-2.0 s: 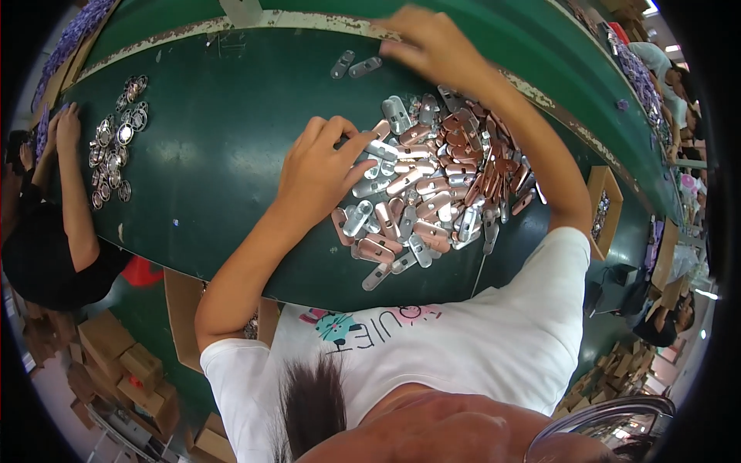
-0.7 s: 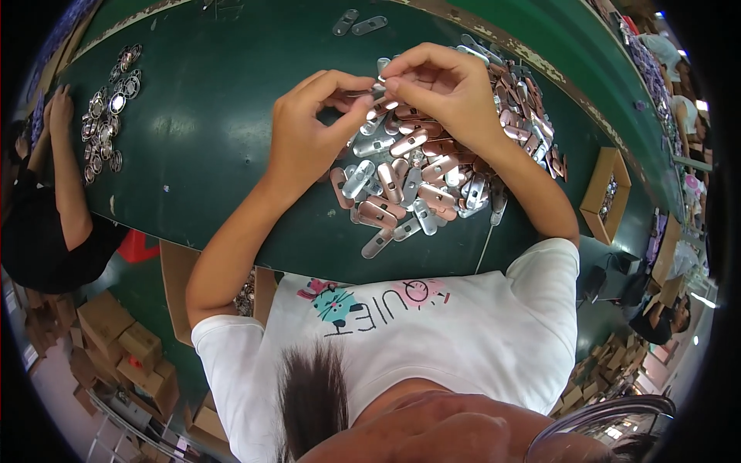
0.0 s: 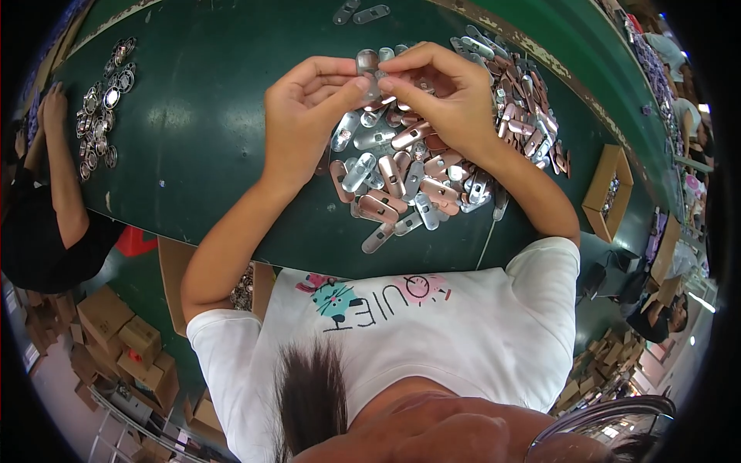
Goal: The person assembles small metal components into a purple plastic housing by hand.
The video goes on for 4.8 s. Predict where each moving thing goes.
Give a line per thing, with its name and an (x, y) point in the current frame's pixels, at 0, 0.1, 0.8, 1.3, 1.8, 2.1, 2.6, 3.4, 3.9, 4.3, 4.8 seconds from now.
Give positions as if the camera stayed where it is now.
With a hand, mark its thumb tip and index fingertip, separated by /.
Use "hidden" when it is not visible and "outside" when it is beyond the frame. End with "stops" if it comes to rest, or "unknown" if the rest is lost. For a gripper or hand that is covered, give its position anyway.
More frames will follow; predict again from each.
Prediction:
purple plastic fan housing: hidden hidden hidden hidden outside outside outside (423, 74) (400, 89) (399, 88) (393, 84)
oblong metal cover plate: (368, 75) (377, 77) (389, 106) hidden hidden hidden hidden (385, 106) (390, 110) hidden hidden
left hand: (364, 83)/(360, 66) (368, 86)/(367, 70) (385, 101)/(387, 97) (412, 157)/(410, 148) (387, 159)/(378, 133) (377, 150)/(372, 132) (384, 140)/(383, 131) (368, 92)/(377, 97) (377, 104)/(390, 108) (381, 107)/(389, 104) (382, 108)/(382, 102)
right hand: (388, 89)/(386, 70) (387, 89)/(385, 74) (400, 103)/(392, 72) outside outside outside outside (413, 67)/(417, 24) (390, 84)/(392, 48) (392, 83)/(396, 47) (400, 81)/(388, 50)

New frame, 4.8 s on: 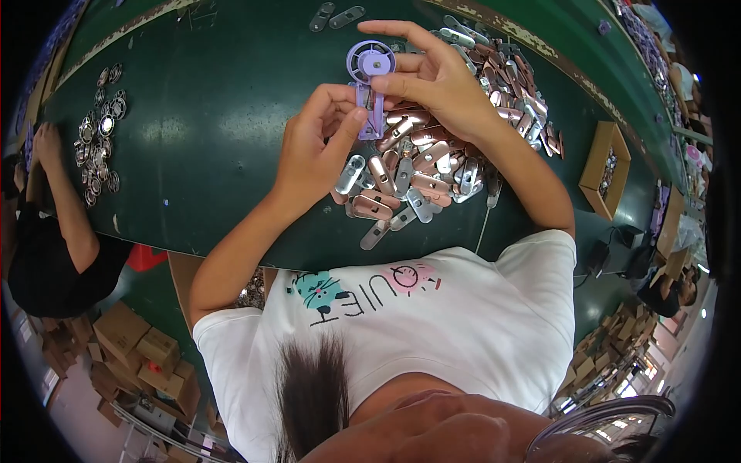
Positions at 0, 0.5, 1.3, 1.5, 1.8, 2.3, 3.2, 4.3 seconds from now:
purple plastic fan housing: (370, 89) (374, 97) (387, 89) (385, 87) hidden hidden hidden hidden
oblong metal cover plate: hidden hidden hidden hidden (372, 99) (362, 96) (349, 101) (359, 93)
left hand: (365, 111)/(365, 104) (362, 121)/(357, 107) (387, 151)/(387, 142) (388, 154)/(388, 132) (361, 109)/(344, 80) (354, 111)/(351, 94) (346, 105)/(347, 92) (354, 101)/(357, 94)
right hand: (378, 84)/(364, 54) (379, 97)/(365, 66) (398, 77)/(387, 56) (393, 79)/(381, 53) outside (404, 38)/(399, 29) (382, 90)/(373, 68) (374, 99)/(366, 85)

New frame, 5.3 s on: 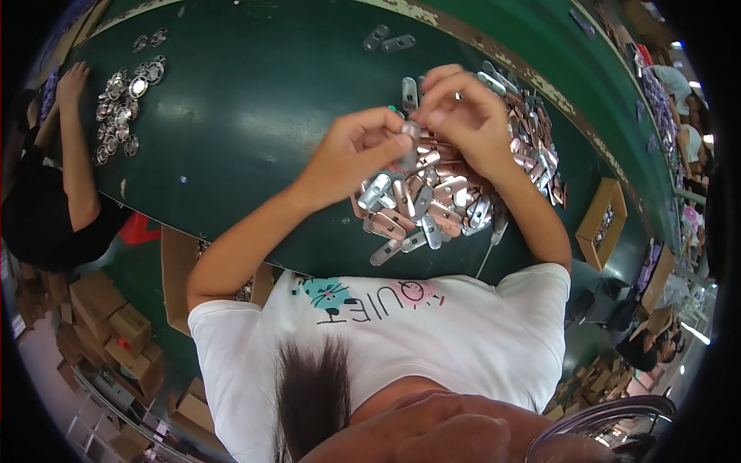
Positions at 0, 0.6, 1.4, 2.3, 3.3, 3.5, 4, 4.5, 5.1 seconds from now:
purple plastic fan housing: hidden hidden (424, 115) (412, 115) (425, 102) (427, 106) (436, 25) hidden hidden
oblong metal cover plate: hidden hidden hidden hidden hidden hidden (382, 124) (388, 124) (392, 110)
left hand: (406, 143)/(408, 143) (404, 125)/(409, 130) (398, 128)/(414, 134) (403, 133)/(408, 133) (412, 143)/(415, 129) (413, 155)/(412, 146) (413, 149)/(396, 99) (380, 137)/(379, 116) (385, 120)/(387, 107)
right hand: (433, 112)/(431, 93) outside (412, 113)/(421, 64) (413, 112)/(407, 69) (429, 96)/(427, 80) (436, 97)/(430, 82) (466, 8)/outside (448, 68)/(448, 60) (443, 105)/(445, 95)

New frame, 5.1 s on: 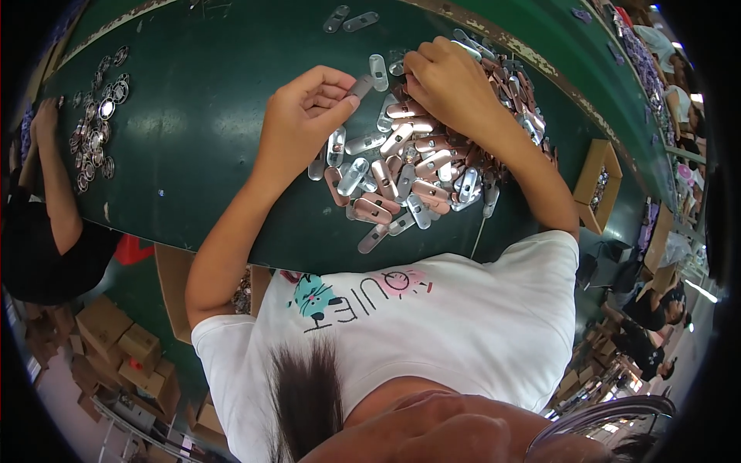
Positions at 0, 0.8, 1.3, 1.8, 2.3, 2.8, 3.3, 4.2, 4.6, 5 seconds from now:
purple plastic fan housing: hidden hidden hidden hidden outside outside (412, 9) (389, 98) stops
oblong metal cover plate: (359, 90) (357, 81) (363, 90) (356, 100) (366, 102) (367, 107) (359, 114) hidden hidden hidden
left hand: (353, 102)/(354, 88) (356, 94)/(352, 65) (362, 95)/(359, 76) (357, 103)/(354, 91) (366, 101)/(367, 93) (357, 102)/(362, 95) (347, 106)/(364, 101) (369, 115)/(382, 105) (372, 125)/(368, 93) (376, 129)/(366, 81)
right hand: (415, 79)/(415, 68) (373, 86)/(372, 76) (369, 92)/(376, 82) outside outside outside outside (394, 91)/(389, 54) (398, 98)/(387, 74) (397, 99)/(387, 75)

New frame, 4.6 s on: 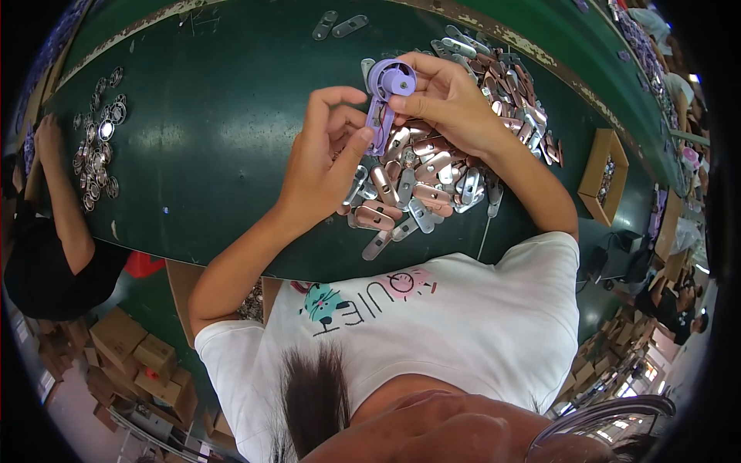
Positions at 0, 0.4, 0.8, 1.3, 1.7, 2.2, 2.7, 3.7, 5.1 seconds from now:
purple plastic fan housing: (384, 104) (385, 104) (398, 89) (395, 18) hidden hidden hidden hidden hidden
oblong metal cover plate: hidden hidden hidden hidden hidden (376, 117) (363, 110) (359, 99) (361, 113)
left hand: (369, 132)/(362, 99) (372, 135)/(358, 88) (380, 150)/(366, 144) (376, 129)/(362, 99) (371, 137)/(396, 112) (366, 130)/(372, 109) (363, 115)/(367, 107) (352, 103)/(350, 86) (362, 111)/(357, 103)
right hand: (393, 102)/(380, 78) (391, 104)/(380, 79) (412, 86)/(404, 59) outside (407, 30)/(405, 11) (428, 106)/(431, 94) (430, 104)/(430, 94) (380, 105)/(372, 91) (381, 111)/(378, 87)

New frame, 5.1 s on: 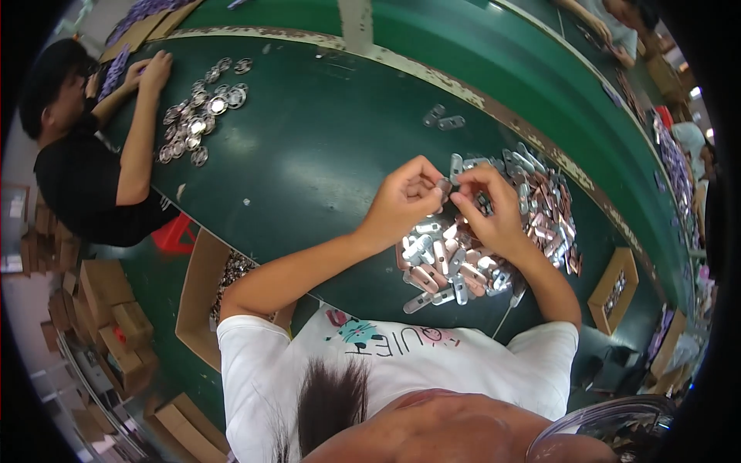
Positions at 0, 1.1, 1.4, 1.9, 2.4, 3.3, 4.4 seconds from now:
purple plastic fan housing: hidden outside outside (462, 56) (511, 200) (473, 202) (437, 192)
oblong metal cover plate: (441, 193) hidden hidden (343, 170) (466, 211) (460, 217) hidden
left hand: (443, 192)/(441, 185) (338, 198)/(342, 184) (338, 180)/(340, 169) (346, 162)/(345, 159) (462, 204)/(463, 201) (452, 207)/(462, 205) (419, 199)/(419, 183)
right hand: (456, 197)/(461, 178) outside (370, 1)/outside (456, 25)/(456, 36) (512, 193)/(519, 151) (474, 195)/(478, 161) (446, 201)/(445, 182)

